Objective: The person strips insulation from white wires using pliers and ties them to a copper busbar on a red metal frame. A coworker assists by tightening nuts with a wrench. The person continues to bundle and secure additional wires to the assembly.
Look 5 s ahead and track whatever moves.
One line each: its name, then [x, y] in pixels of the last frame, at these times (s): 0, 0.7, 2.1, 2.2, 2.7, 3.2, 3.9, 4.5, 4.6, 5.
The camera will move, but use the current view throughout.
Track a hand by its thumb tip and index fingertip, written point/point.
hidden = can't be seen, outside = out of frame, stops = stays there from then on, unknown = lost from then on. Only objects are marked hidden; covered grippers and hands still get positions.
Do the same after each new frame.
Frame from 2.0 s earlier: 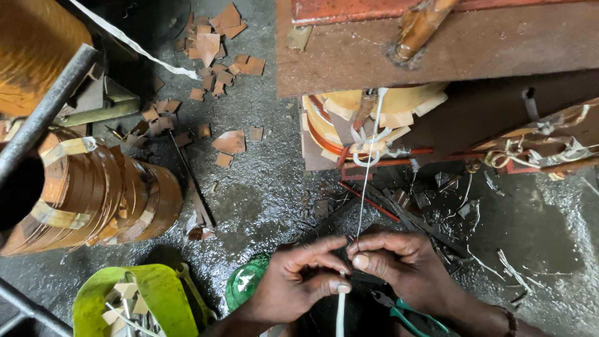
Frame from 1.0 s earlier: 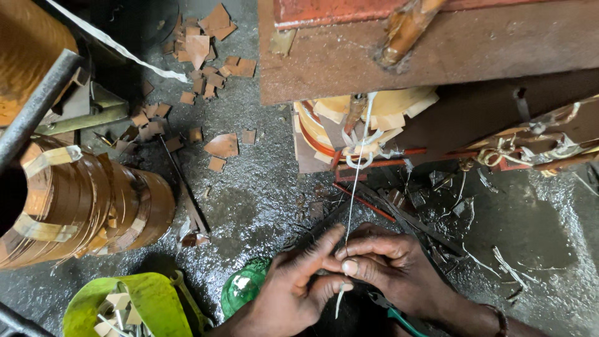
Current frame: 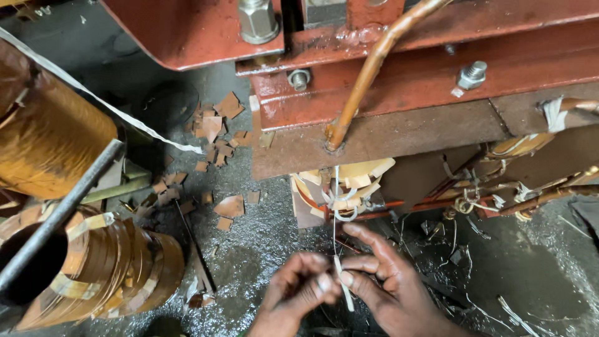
white insulating sleeve: [344, 286] [340, 285] [340, 248] [340, 248] [345, 233] [353, 214] [348, 195] [343, 200] stops
thin metal lead wire: [335, 239] [345, 239] [344, 203] [344, 202] [344, 201] [355, 250] [365, 249] [353, 245] stops
left hand: [330, 276]/[331, 262] [343, 269]/[349, 266] [345, 214]/[357, 221] [344, 213]/[356, 219] [357, 210]/[352, 209] [350, 217]/[361, 210] [352, 215]/[361, 212] [341, 222]/[358, 219] [343, 226]/[356, 221] [341, 210]/[357, 208]
right hand: [348, 280]/[347, 231] [342, 222]/[338, 226] [349, 191]/[340, 199] [350, 191]/[341, 198] [360, 243]/[362, 206] [357, 240]/[369, 195] [365, 227]/[367, 190] [361, 265]/[357, 259] stops

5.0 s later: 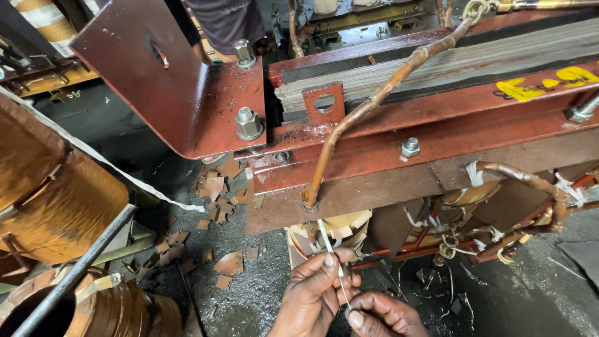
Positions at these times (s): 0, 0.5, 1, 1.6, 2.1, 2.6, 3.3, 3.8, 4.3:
white insulating sleeve: [329, 247] [323, 236] [327, 232] [329, 239] [337, 221] [337, 221] [331, 221] [331, 227] hidden
thin metal lead wire: [345, 293] [336, 284] [334, 269] [320, 282] [313, 254] [303, 226] [283, 228] [286, 250] [305, 264]
left hand: [330, 260]/[345, 257] [330, 246]/[342, 245] [338, 284]/[338, 291] [315, 301]/[316, 286] [286, 267]/[286, 264] [278, 239]/[277, 226] [257, 256]/[253, 230] [255, 273]/[265, 268] [278, 290]/[289, 288]
right hand: [355, 318]/[351, 314] [345, 309]/[350, 312] [325, 237]/[320, 242] [335, 254]/[332, 246] [361, 264]/[354, 247] [363, 235]/[358, 221] [338, 236]/[332, 213] [337, 226]/[333, 218] [322, 240]/[339, 230]

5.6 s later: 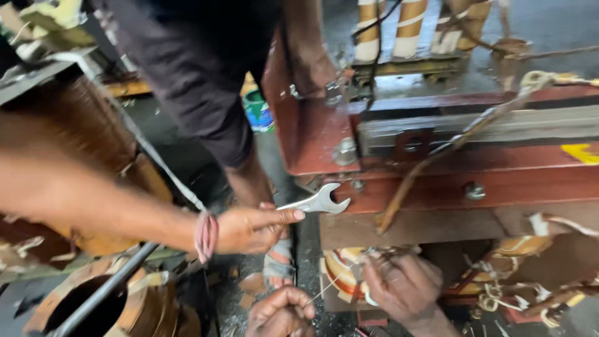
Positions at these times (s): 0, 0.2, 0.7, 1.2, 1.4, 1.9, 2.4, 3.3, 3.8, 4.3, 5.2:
thin metal lead wire: [326, 288] [330, 291] [322, 286] [342, 308] [341, 309] [362, 273] [377, 264] [381, 257] [380, 252] [347, 264] [375, 250]
left hand: [296, 308]/[309, 313] [292, 323]/[305, 322] [279, 323]/[290, 322] outside outside outside [373, 266]/[372, 252] [369, 246]/[375, 253] [366, 248]/[369, 247] [366, 283]/[363, 279] [356, 263]/[361, 239]
right hand: [370, 261]/[378, 263] [367, 257]/[376, 257] [368, 256]/[376, 254] [384, 276]/[411, 244] [388, 280]/[403, 258] [378, 279]/[372, 263] [393, 267]/[389, 256] [392, 237]/[400, 233] [403, 253]/[404, 251] [413, 256]/[397, 259] [392, 245]/[402, 240]

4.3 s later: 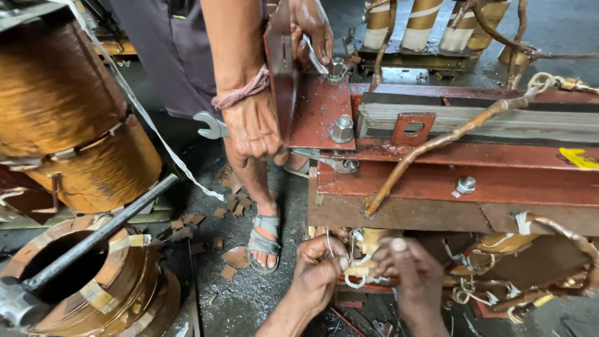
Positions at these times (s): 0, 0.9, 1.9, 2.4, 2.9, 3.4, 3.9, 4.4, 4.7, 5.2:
thin metal lead wire: [330, 245] [360, 234] [358, 239] [353, 236] [353, 236] [354, 239] [350, 236] [350, 234] [352, 237] [354, 238]
left hand: [347, 265]/[345, 260] [340, 244]/[347, 222] [364, 293]/[351, 288] [331, 239]/[341, 229] [336, 237]/[334, 239] [371, 294]/[356, 284] [331, 237]/[335, 229] [332, 242]/[332, 239] [352, 287]/[350, 273] [334, 257]/[337, 226]
right hand: [396, 243]/[380, 245] [377, 231]/[388, 228] [360, 255]/[358, 258] [377, 226]/[380, 248] [376, 238]/[375, 231] [356, 254]/[352, 253] [366, 232]/[372, 232] [385, 240]/[379, 234] [358, 250]/[353, 256] [372, 225]/[378, 235]

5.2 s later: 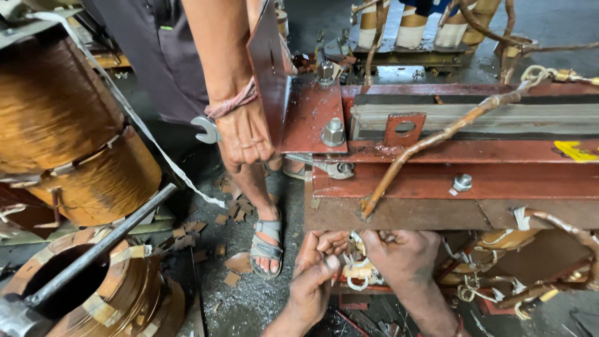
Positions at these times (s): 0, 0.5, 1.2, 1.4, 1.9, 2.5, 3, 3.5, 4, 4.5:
left hand: [334, 260]/[337, 229] [340, 238]/[340, 235] [343, 298]/[344, 259] [328, 272]/[331, 238] [332, 236]/[341, 238] [360, 303]/[354, 289] [345, 272]/[343, 235] [338, 234]/[339, 239] [363, 300]/[354, 290] [340, 268]/[333, 236]
right hand: [372, 226]/[378, 236] [371, 242]/[368, 232] [357, 252]/[355, 256] [368, 238]/[371, 244] [370, 254]/[377, 239] [351, 255]/[346, 262] [374, 228]/[379, 238] [368, 240]/[365, 236] [352, 254]/[347, 261] [373, 226]/[379, 235]

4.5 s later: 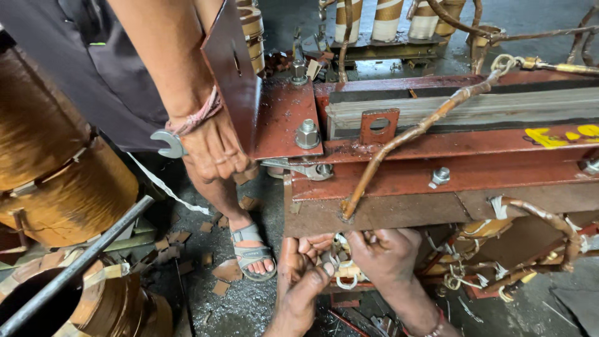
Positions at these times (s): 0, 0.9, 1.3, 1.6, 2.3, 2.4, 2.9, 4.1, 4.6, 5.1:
left hand: [327, 270]/[317, 237] [321, 280]/[323, 276] [334, 292]/[329, 235] [329, 278]/[316, 222] [334, 270]/[328, 265] [349, 276]/[335, 269] [337, 279]/[321, 229] [337, 278]/[331, 264] [330, 272]/[317, 224] [319, 236]/[325, 233]
right hand: [357, 225]/[364, 233] [355, 247]/[348, 246] [356, 246]/[355, 247] [358, 225]/[366, 237] [354, 246]/[348, 251] [341, 250]/[338, 261] [354, 232]/[356, 233] [341, 256]/[348, 238] [353, 226]/[363, 238] [337, 252]/[329, 242]

